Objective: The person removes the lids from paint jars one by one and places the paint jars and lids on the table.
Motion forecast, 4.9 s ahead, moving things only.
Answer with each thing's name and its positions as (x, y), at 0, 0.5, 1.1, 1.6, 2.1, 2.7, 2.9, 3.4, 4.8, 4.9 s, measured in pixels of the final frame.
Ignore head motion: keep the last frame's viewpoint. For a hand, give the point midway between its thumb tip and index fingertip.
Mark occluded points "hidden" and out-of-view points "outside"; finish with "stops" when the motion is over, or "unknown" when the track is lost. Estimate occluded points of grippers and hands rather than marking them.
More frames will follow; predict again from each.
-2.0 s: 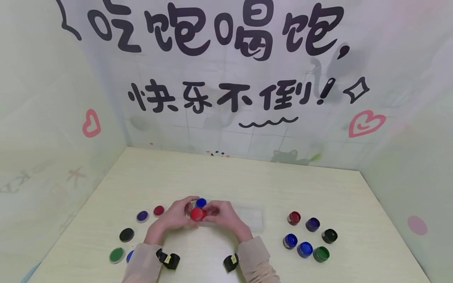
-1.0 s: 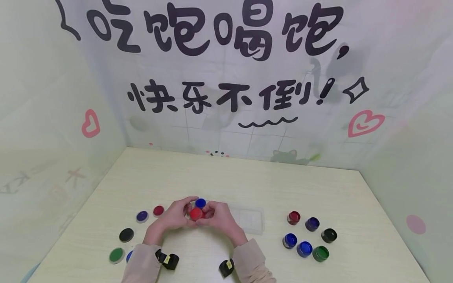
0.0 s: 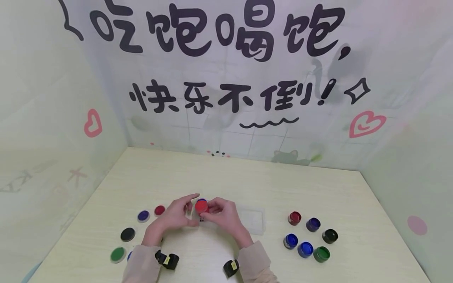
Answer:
red paint jar: (202, 211) (213, 202) (216, 204) stops
red jar lid: (202, 206) (213, 197) (216, 198) (215, 199) (214, 200) (214, 200) (213, 201) (213, 202) (212, 201) (210, 199)
left hand: (194, 208) (205, 197) (211, 199) (212, 199) (212, 199) (210, 199) (209, 202) (209, 204) (208, 203) (206, 201)
right hand: (197, 211) (207, 201) (210, 202) (209, 203) stops

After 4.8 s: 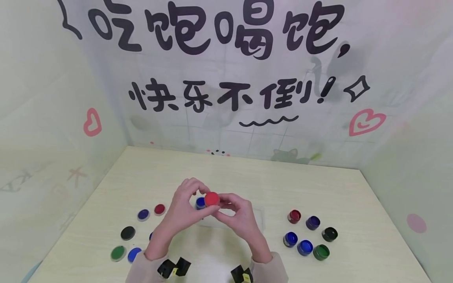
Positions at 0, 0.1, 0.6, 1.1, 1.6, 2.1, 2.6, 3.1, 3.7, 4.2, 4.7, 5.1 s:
red paint jar: (214, 204) (215, 204) (230, 201) (265, 205) (305, 216) (339, 236) (337, 245) (337, 249) stops
red jar lid: (212, 199) (210, 197) (188, 194) (160, 202) (132, 215) (113, 229) (110, 234) stops
left hand: (208, 201) (206, 199) (185, 196) (157, 203) (130, 214) (109, 227) (106, 232) (105, 234) (107, 222) (161, 203) (184, 208) (190, 210)
right hand: (208, 204) (209, 204) (224, 202) (259, 206) (298, 218) (333, 236) (331, 248) (332, 252) (334, 238) (275, 210) (226, 211) (206, 209)

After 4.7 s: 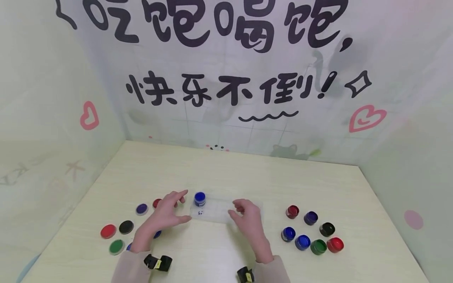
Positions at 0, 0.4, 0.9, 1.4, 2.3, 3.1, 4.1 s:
blue paint jar: (200, 201) (200, 201) (200, 201) (200, 201) (207, 201) (218, 211) (220, 212)
blue jar lid: (200, 197) (200, 197) (200, 197) (200, 196) (207, 196) (217, 206) (219, 208)
left hand: (183, 203) (189, 205) (190, 205) (190, 205) (196, 197) (215, 209) (213, 209)
right hand: (225, 207) (204, 204) (197, 203) (194, 204) (200, 202) (213, 211) (213, 211)

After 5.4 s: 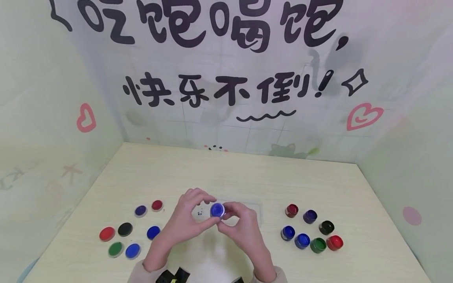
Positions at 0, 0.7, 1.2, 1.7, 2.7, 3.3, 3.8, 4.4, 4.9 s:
blue paint jar: (218, 214) (217, 215) (216, 216) (216, 217) (226, 212) (270, 209) (312, 221) (339, 249) (336, 255)
blue jar lid: (217, 210) (216, 211) (215, 213) (213, 213) (195, 202) (148, 204) (108, 227) (94, 245) (97, 250)
left hand: (212, 211) (210, 212) (210, 214) (208, 215) (192, 204) (146, 206) (106, 226) (91, 244) (96, 252)
right hand: (212, 214) (211, 215) (210, 216) (210, 218) (220, 215) (263, 213) (305, 223) (332, 254) (331, 261)

